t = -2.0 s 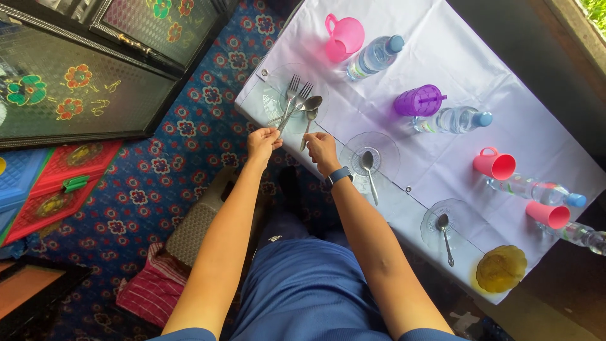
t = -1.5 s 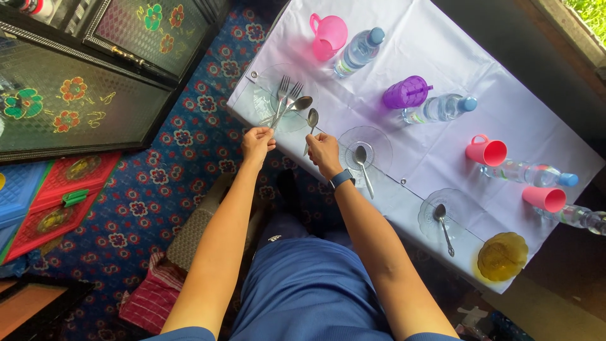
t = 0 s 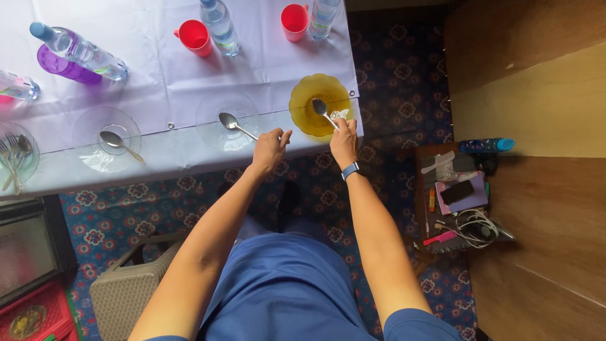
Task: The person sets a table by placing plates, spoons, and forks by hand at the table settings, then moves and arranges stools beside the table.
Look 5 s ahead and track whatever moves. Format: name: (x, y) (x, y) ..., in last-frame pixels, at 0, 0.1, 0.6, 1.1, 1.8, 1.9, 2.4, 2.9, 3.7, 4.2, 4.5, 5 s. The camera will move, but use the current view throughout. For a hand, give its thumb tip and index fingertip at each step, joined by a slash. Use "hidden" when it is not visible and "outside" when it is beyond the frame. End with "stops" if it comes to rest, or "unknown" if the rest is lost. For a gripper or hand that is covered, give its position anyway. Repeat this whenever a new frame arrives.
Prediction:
metal spoon: (327, 116) (328, 114) (328, 114) (317, 119) (300, 125) stops
metal fork: (9, 163) (9, 163) (9, 163) (9, 163) (9, 163) (9, 163) outside outside (93, 138) (120, 141) (121, 143) (86, 162)
metal fork: (15, 159) (15, 159) (15, 159) (15, 159) (15, 159) (15, 159) (26, 154) (6, 150) (168, 127) (157, 132) (134, 135) (233, 130)
left hand: (290, 132)/(285, 140) (291, 128)/(285, 141) (280, 130)/(276, 131) (174, 154)/(175, 153) (38, 203)/(33, 206) (37, 201)/(31, 205) (16, 171)/(13, 174) (26, 161)/(29, 164) (113, 148)/(112, 152) (135, 151)/(136, 155) (134, 153)/(135, 157) (177, 148)/(175, 142)
right hand: (336, 130)/(335, 121) (336, 129)/(335, 121) (335, 127)/(335, 120) (294, 118)/(300, 111) (51, 175)/(47, 170) (41, 179)/(43, 172) (43, 165)/(56, 169) (30, 164)/(37, 166) (185, 139)/(188, 141) (178, 143)/(182, 142) (156, 148)/(160, 146) (241, 148)/(244, 140)

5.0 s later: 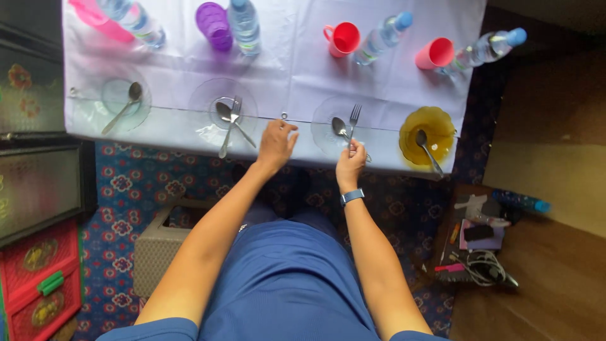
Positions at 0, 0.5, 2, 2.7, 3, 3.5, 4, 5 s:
metal fork: (351, 131) (346, 137) (321, 140) stops
woven-pattern plastic stool: (169, 254) (169, 254) (169, 254) (169, 254) (169, 254) (169, 254) (169, 254) (166, 228)
left hand: (296, 134)/(295, 128) (326, 158)/(328, 149) (280, 122)/(323, 127) (238, 223)/(245, 221) (244, 290)/(258, 276) (257, 337)/(267, 330) (188, 331)/(192, 325) (169, 259)/(177, 251)
right hand: (347, 148)/(352, 140) (342, 155)/(346, 148) (274, 187)/(268, 141) (254, 241)/(254, 233) (237, 335)/(214, 329) outside/(245, 339) (259, 285)/(259, 280) (158, 207)/(176, 194)

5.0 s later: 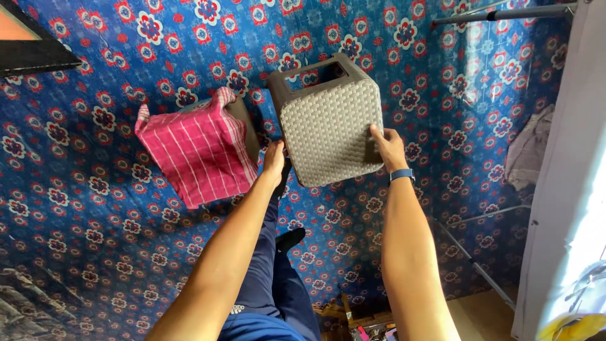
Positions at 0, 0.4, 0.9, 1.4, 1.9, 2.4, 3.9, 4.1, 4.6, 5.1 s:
woven-pattern plastic stool: (329, 128) (331, 128) (356, 162) outside (417, 336) (412, 325) (409, 310) (389, 281) (413, 313) (363, 305)
left hand: (281, 137)/(286, 136) (281, 136)/(280, 131) (276, 154)/(285, 151) (287, 288)/(330, 264) (413, 299)/(431, 306) (430, 316)/(438, 324) (418, 274)/(401, 251) (373, 233)/(373, 226) (366, 250)/(365, 244) (356, 290)/(340, 285)
right hand: (373, 127)/(379, 131) (377, 128)/(381, 131) (431, 170)/(421, 164) outside outside outside outside (481, 325)/(472, 327) outside outside/(366, 335)

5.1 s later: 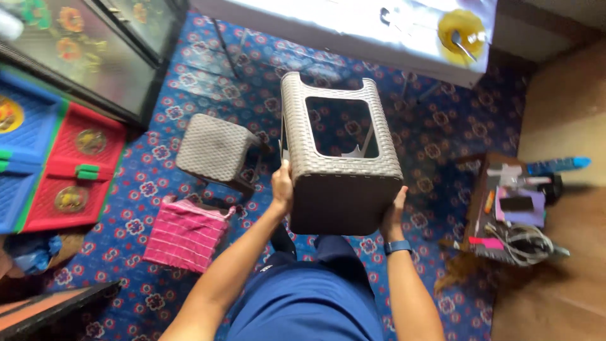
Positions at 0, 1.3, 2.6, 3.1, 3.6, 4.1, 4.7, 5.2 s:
woven-pattern plastic stool: (339, 166) (383, 109) (399, 97) stops
woven-pattern plastic stool: (218, 152) (218, 152) (218, 152) (241, 149) (263, 138) (285, 132) (269, 108) (258, 96)
left hand: (283, 159)/(294, 174) (372, 96)/(355, 88) (301, 149)/(301, 149) (209, 150)/(204, 153) (198, 112)/(210, 131) (207, 128)/(233, 127) (199, 105)/(228, 96) (252, 39)/(249, 67)
right hand: (406, 187)/(385, 175) (407, 105)/(412, 112) (372, 104)/(377, 94) (286, 122)/(288, 135) (283, 107)/(281, 120) (299, 72)/(284, 92) (313, 73)/(327, 29) (306, 47)/outside

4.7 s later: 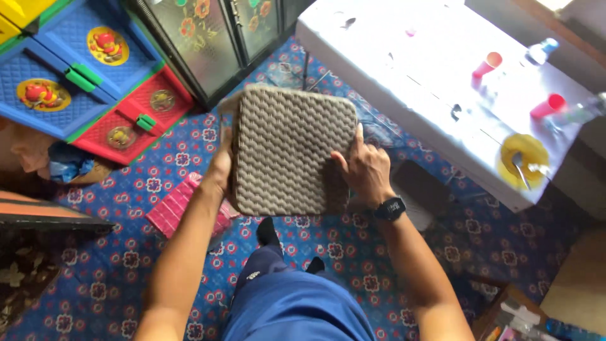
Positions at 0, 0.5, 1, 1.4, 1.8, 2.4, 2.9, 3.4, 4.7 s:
woven-pattern plastic stool: (292, 152) (289, 144) (292, 151) (306, 122) (306, 148) (319, 148) (298, 153) (271, 132) (280, 160)
left hand: (229, 128)/(258, 131) (294, 104)/(283, 121) (263, 97)/(270, 122) (234, 75)/(270, 86) (245, 111)/(271, 119) (215, 138)/(236, 143) (232, 118)/(264, 134) (247, 143)/(252, 163) (235, 124)/(249, 131)
right hand: (332, 152)/(361, 123) (332, 133)/(356, 102) (412, 129)/(413, 120) (383, 139)/(352, 133) (359, 124)/(349, 125) (313, 133)/(293, 137) (368, 136)/(333, 136) (362, 159)/(343, 162) (335, 157)/(312, 158)

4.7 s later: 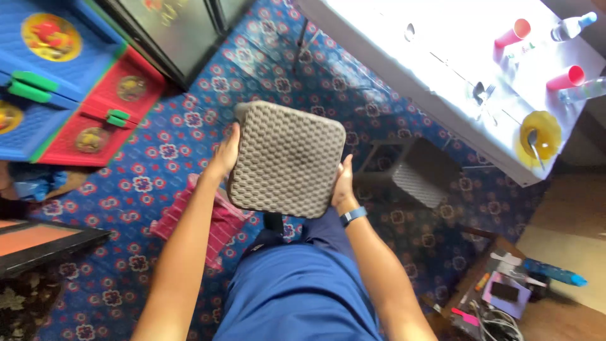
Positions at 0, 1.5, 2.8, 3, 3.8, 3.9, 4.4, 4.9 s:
woven-pattern plastic stool: (287, 161) (330, 98) (333, 121) stops
left hand: (235, 127)/(248, 129) (313, 92)/(302, 82) (347, 196)/(356, 205) (351, 196)/(355, 194) (437, 215)/(437, 210) (443, 217)/(441, 211) (489, 202)/(476, 176) (540, 150)/(517, 130)
right hand: (351, 157)/(323, 156) (347, 108)/(355, 120) (350, 210)/(356, 192) (365, 213)/(374, 191) (496, 257)/(500, 258) (518, 267)/(524, 257) (546, 242)/(551, 228) (587, 190)/(587, 181)

